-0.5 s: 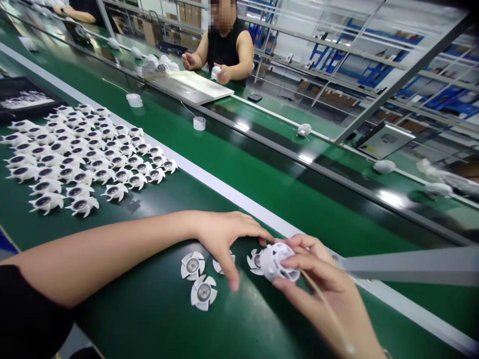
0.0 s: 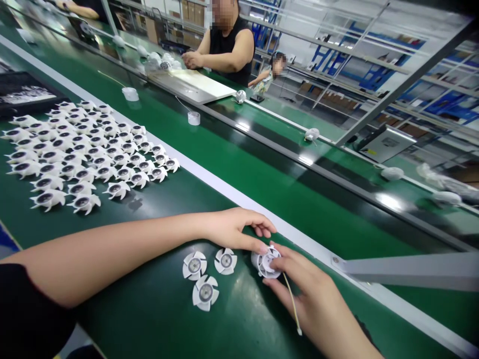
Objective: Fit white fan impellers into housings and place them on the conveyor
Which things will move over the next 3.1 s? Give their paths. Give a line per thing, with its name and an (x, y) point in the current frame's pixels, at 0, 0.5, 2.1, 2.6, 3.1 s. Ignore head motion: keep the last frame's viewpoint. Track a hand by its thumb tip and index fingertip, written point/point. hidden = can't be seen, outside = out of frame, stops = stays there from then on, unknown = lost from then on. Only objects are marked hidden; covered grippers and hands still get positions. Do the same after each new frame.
white cylindrical fan housing with wire: (270, 262) (264, 255) (307, 184) stops
white fan impeller: (225, 261) (225, 261) (236, 262) (246, 256) (246, 253)
left hand: (267, 255)/(278, 235) (265, 250)/(274, 234) (238, 282)/(268, 246) (251, 275)/(268, 243) (263, 240)/(269, 227)
right hand: (272, 277)/(270, 267) (274, 271)/(263, 254) (427, 267)/outside unknown

